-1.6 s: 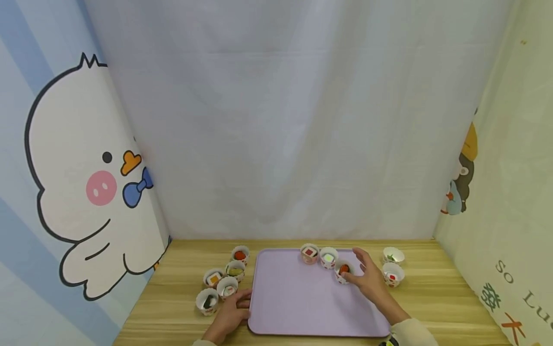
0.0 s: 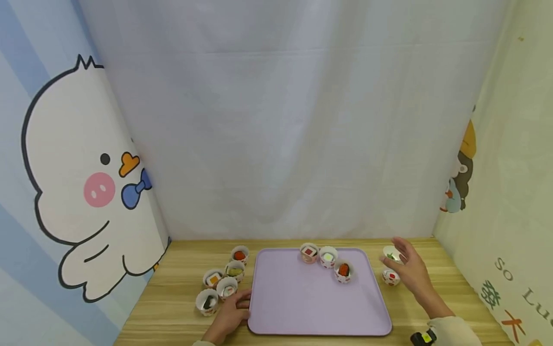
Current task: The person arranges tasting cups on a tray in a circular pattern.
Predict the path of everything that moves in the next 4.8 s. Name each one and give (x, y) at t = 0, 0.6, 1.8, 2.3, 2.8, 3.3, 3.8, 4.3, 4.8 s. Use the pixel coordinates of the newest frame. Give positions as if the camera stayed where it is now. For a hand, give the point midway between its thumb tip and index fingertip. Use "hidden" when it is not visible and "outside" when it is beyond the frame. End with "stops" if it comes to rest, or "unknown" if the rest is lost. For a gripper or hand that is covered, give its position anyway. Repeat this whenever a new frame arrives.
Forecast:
paper cup with red-centered sushi roll: (391, 276) (391, 276) (386, 275) (387, 273) (392, 267) (393, 262) (384, 268) (371, 282) (359, 289)
right hand: (377, 242) (387, 249) (376, 270) (374, 267) (379, 261) (380, 256) (372, 263) (359, 275) (349, 284)

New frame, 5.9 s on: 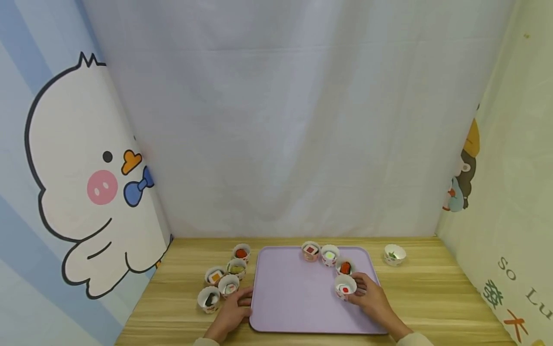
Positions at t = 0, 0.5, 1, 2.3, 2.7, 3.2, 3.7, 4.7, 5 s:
right hand: (341, 281) (346, 268) (353, 256) (386, 234) (388, 236) (387, 239) (385, 247) (386, 253) (385, 252)

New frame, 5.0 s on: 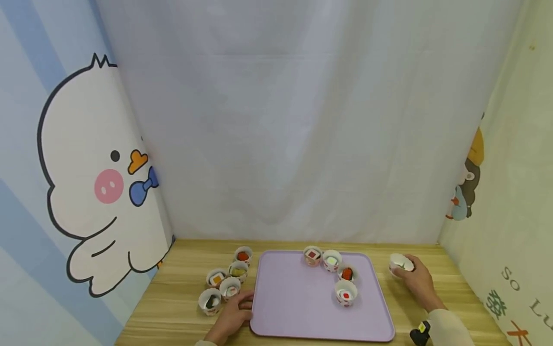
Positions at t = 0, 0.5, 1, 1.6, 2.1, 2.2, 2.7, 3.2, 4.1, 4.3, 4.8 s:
paper cup with green-topped sushi: (401, 265) (403, 265) (398, 264) (381, 277) (365, 294) (362, 297) (349, 311) (345, 318) (340, 318) (337, 313) (336, 311)
right hand: (388, 258) (389, 257) (384, 256) (367, 269) (351, 285) (349, 288) (337, 300) (333, 309) (334, 310) (336, 308) (339, 306)

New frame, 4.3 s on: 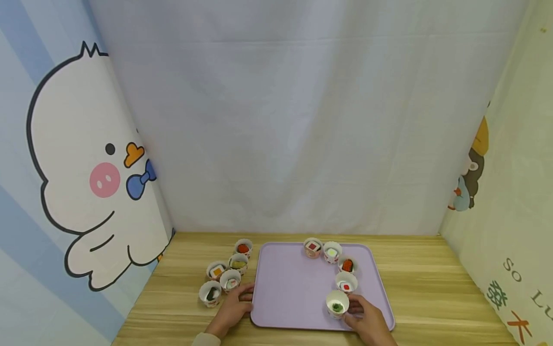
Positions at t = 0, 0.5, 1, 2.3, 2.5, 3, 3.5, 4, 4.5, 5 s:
left hand: (252, 290) (252, 289) (252, 289) (253, 289) (253, 289) (253, 289) (254, 287) (252, 290) (222, 280) (197, 280)
right hand: (336, 300) (339, 298) (352, 290) (378, 290) stops

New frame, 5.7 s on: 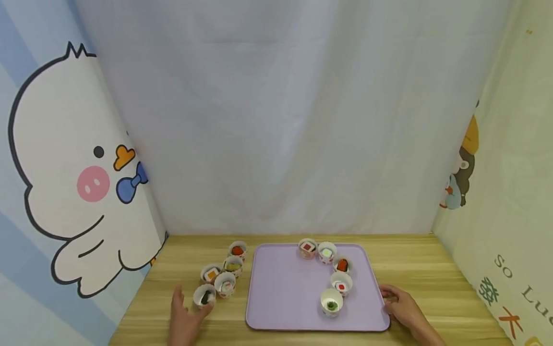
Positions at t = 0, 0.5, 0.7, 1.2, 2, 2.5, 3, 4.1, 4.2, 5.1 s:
paper cup with black seaweed sushi: (205, 297) (205, 297) (205, 296) (205, 296) (204, 297) (202, 295) (220, 284) (268, 290) (272, 290) (299, 293)
left hand: (197, 286) (203, 285) (205, 285) (207, 286) (208, 287) (208, 284) (224, 274) (271, 283) (275, 283) (299, 287)

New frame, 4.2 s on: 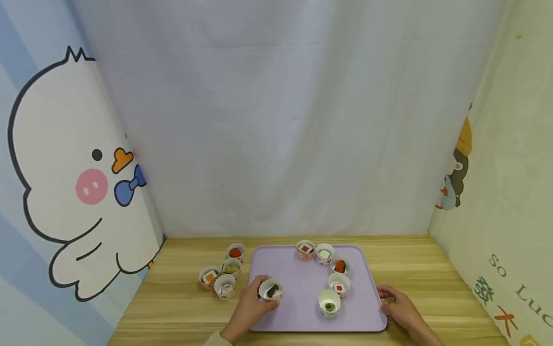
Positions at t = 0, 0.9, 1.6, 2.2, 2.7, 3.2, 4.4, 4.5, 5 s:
paper cup with black seaweed sushi: (270, 291) (297, 295) (306, 296) stops
left hand: (273, 284) (297, 288) (305, 289) (304, 289) (300, 292) (285, 289) (237, 268) (233, 268) (220, 272)

